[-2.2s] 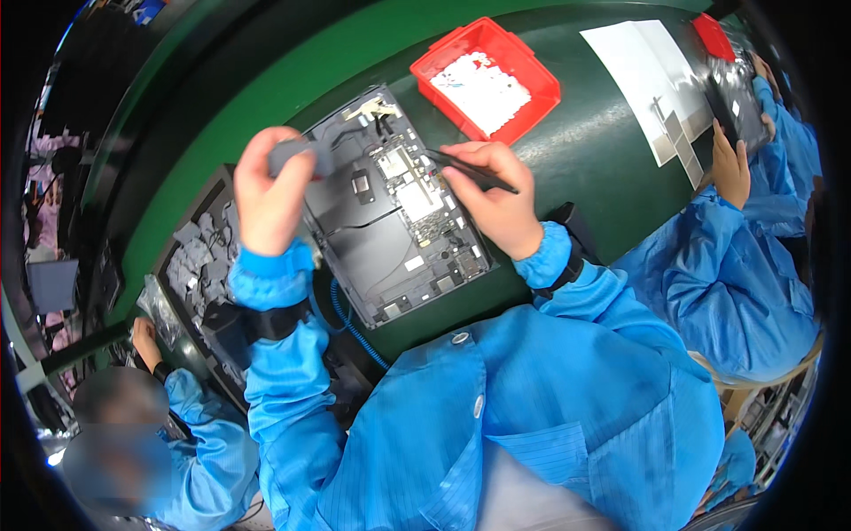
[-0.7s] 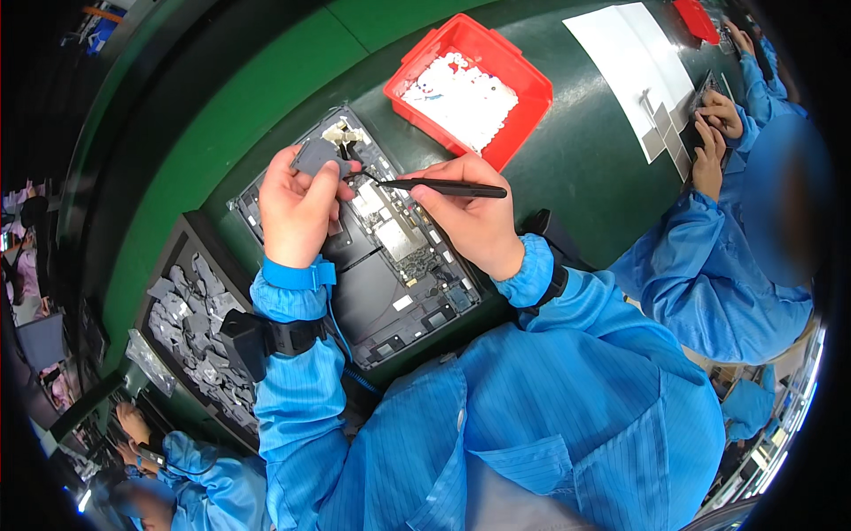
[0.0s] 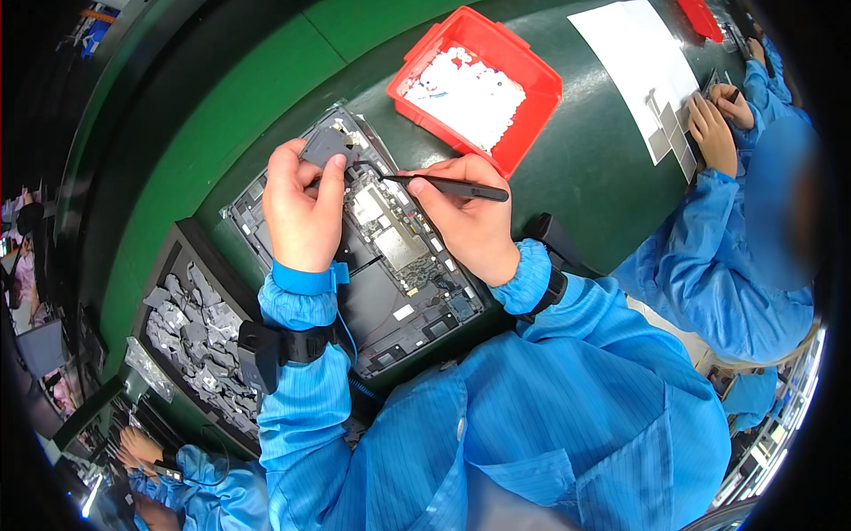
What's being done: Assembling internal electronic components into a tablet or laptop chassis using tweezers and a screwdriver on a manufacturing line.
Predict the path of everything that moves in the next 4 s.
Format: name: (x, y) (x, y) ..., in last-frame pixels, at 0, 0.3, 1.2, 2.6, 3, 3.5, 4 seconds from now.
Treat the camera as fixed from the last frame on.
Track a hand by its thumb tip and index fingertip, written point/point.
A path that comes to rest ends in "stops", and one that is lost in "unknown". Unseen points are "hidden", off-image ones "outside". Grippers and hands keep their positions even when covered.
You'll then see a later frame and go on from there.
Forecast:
black tweezers: (449, 186) (450, 186) (441, 196) (435, 209) (430, 213) (425, 222) (430, 214)
right hand: (415, 186)/(428, 177) (415, 188)/(428, 178) (408, 195)/(421, 188) (405, 202)/(430, 202) (404, 204)/(422, 204) (402, 212)/(416, 210) (414, 213)/(430, 202)

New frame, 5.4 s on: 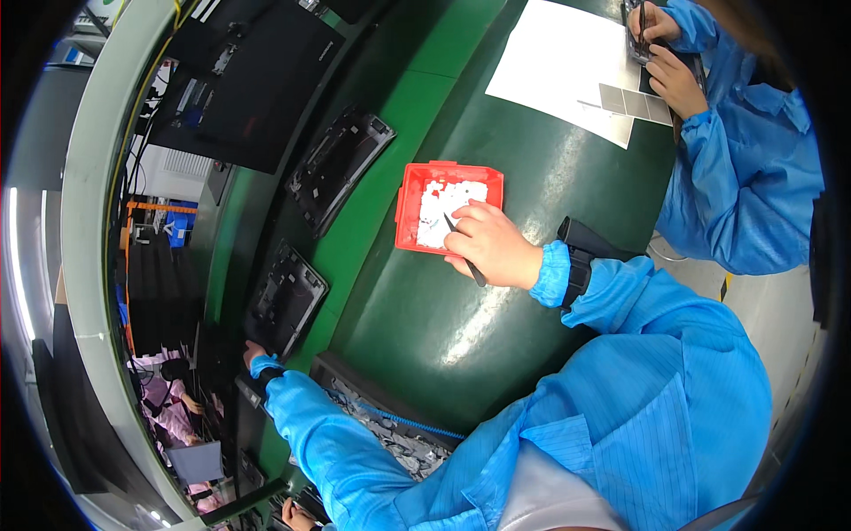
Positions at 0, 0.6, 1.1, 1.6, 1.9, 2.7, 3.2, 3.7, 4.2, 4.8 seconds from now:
black tweezers: (464, 250) (462, 250) (461, 241) (457, 258) (460, 290) (481, 339) (486, 328) (464, 253) (490, 306) (493, 308)
open tablet chassis: (286, 300) (284, 320) (284, 320) (284, 320) (284, 320) (284, 320) (284, 320) hidden hidden hidden
open tablet chassis: (339, 170) (345, 171) (321, 216) (430, 333) (418, 332) (407, 326) stops
left hand: (240, 339)/(248, 352) (326, 211)/(308, 230) (261, 261)/(274, 265) (347, 319)/(353, 319) (344, 314)/(338, 299) (459, 339)/(454, 333) (462, 328)/(457, 321) (464, 328)/(459, 323) (455, 334)/(453, 329) (458, 337)/(456, 334)
right hand: (450, 261)/(453, 248) (450, 260)/(457, 248) (448, 248)/(453, 238) (443, 253)/(451, 247) (444, 288)/(453, 279) (477, 330)/(471, 327) (484, 320)/(474, 323) (465, 250)/(457, 245) (478, 321)/(479, 312) (483, 324)/(478, 312)

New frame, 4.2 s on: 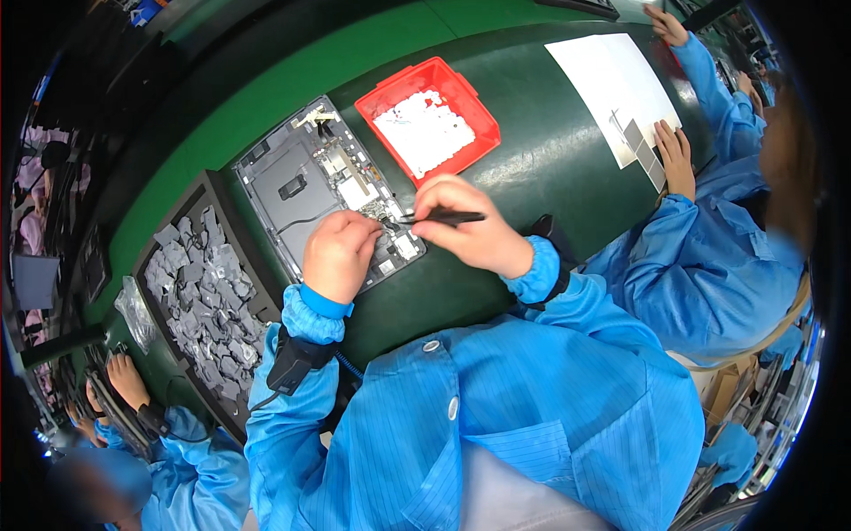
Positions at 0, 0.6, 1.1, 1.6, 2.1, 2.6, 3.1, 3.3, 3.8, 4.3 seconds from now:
black tweezers: (441, 218) (431, 224) (432, 229) (432, 229) (447, 224) (430, 235) (428, 247) (426, 260) (423, 265) (435, 235)
left hand: (371, 233)/(373, 225) (373, 238)/(374, 232) (384, 261)/(388, 249) (391, 266)/(396, 246) (389, 263)/(393, 248) (380, 265)/(388, 250) stops
right hand: (419, 226)/(426, 216) (412, 235)/(413, 221) (413, 238)/(415, 224) (415, 237)/(418, 226) (426, 231)/(435, 218) (415, 243)/(422, 228) (411, 250)/(418, 239) (410, 253)/(417, 246) (408, 254)/(413, 250) (418, 241)/(425, 231)

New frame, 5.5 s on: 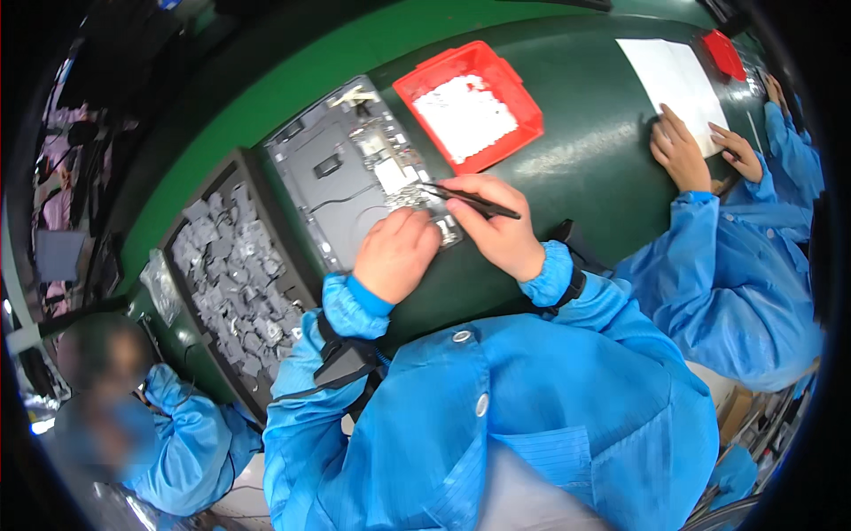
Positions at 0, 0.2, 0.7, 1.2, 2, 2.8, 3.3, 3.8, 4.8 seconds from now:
black tweezers: (471, 200) (462, 195) (486, 178) (465, 184) (460, 235) (461, 235) (472, 207) (429, 152) (432, 139)
gray speaker module with cable: hidden hidden hidden hidden hidden hidden (203, 190) (327, 108) (338, 122)
left hand: (424, 245)/(430, 231) (429, 245)/(433, 231) (443, 247)/(439, 237) (240, 189)/(236, 179) (238, 197)/(230, 194) (221, 205)/(209, 200) (195, 195)/(190, 180) (331, 113)/(322, 101) (338, 125)/(330, 114)
right hand: (444, 210)/(445, 189) (442, 201)/(439, 180) (464, 180)/(467, 162) (441, 189)/(443, 173) (443, 233)/(451, 225) (446, 234)/(451, 226) (438, 213)/(446, 202) (405, 155)/(414, 137) (410, 141)/(412, 132)

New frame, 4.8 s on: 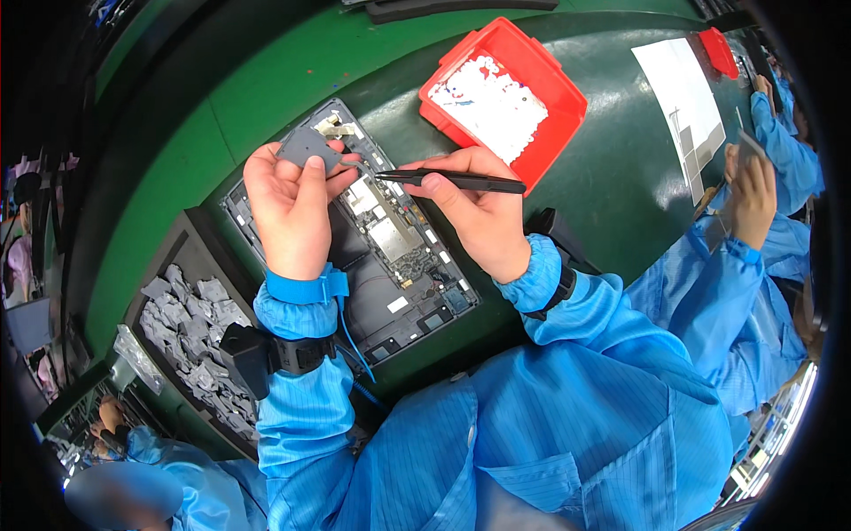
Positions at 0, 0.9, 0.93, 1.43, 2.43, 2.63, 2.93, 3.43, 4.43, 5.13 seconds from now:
black tweezers: (452, 179) (447, 184) (447, 184) (445, 183) (433, 198) (431, 198) (430, 195) (453, 279) (522, 186) (508, 152)
open tablet chassis: (355, 236) (355, 236) (355, 236) (355, 236) (355, 236) (355, 236) (355, 236) (361, 248) (160, 139) (84, 258)
gray speaker module with cable: (310, 149) (323, 138) (323, 138) (324, 137) (325, 135) (323, 135) (326, 130) (319, 119) hidden hidden
left hand: (312, 155)/(297, 136) (326, 149)/(299, 133) (326, 149)/(299, 133) (328, 146)/(297, 131) (361, 161)/(299, 132) (359, 162)/(296, 126) (360, 164)/(301, 125) (283, 129)/(259, 137) (119, 167)/(129, 173) (285, 49)/(234, 58)
right hand: (422, 182)/(422, 166) (410, 181)/(420, 171) (408, 181)/(420, 172) (409, 182)/(420, 174) (403, 192)/(411, 187) (400, 192)/(410, 189) (398, 193)/(408, 187) (451, 301)/(437, 284) (500, 191)/(526, 159) (495, 156)/(500, 144)

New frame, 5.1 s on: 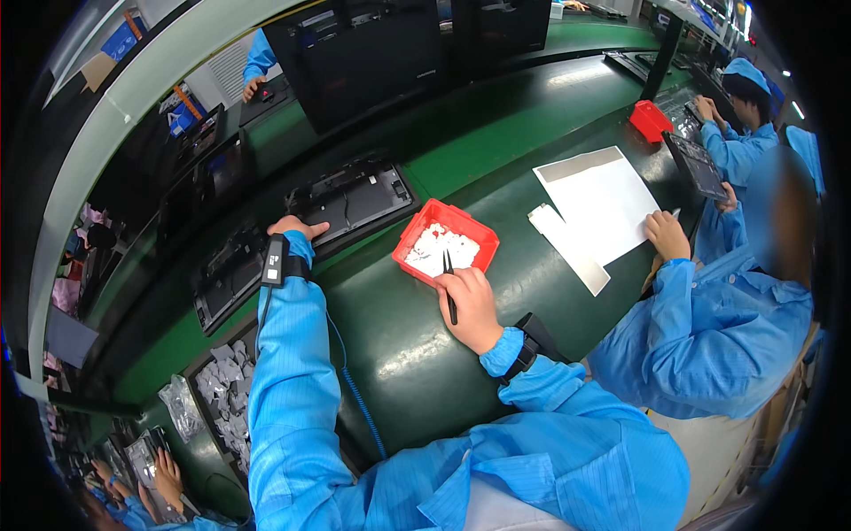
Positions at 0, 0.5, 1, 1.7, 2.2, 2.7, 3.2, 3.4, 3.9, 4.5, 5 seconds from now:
black tweezers: (449, 285) (446, 289) (445, 284) (407, 331) (418, 369) (422, 360) (399, 392) (400, 393) (400, 364) (423, 358) (416, 373)
open tablet chassis: (351, 203) (368, 198) (308, 266) (342, 349) (337, 353) (325, 358) stops
left hand: (327, 229)/(294, 229) (308, 192)/(294, 211) (247, 243)/(250, 242) (293, 274)/(288, 274) (284, 279)/(279, 283) (328, 337)/(337, 329) (372, 387)/(373, 380) (376, 383)/(376, 376) (378, 382)/(379, 373) (369, 385)/(369, 377) (368, 390)/(368, 384)
right hand: (444, 290)/(441, 281) (442, 290)/(440, 283) (439, 283)/(438, 274) (392, 339)/(395, 331) (415, 379)/(411, 372) (417, 380)/(420, 362) (399, 384)/(392, 381) (400, 383)/(392, 382) (405, 348)/(398, 344) (404, 367)/(402, 359) (403, 384)/(403, 373)

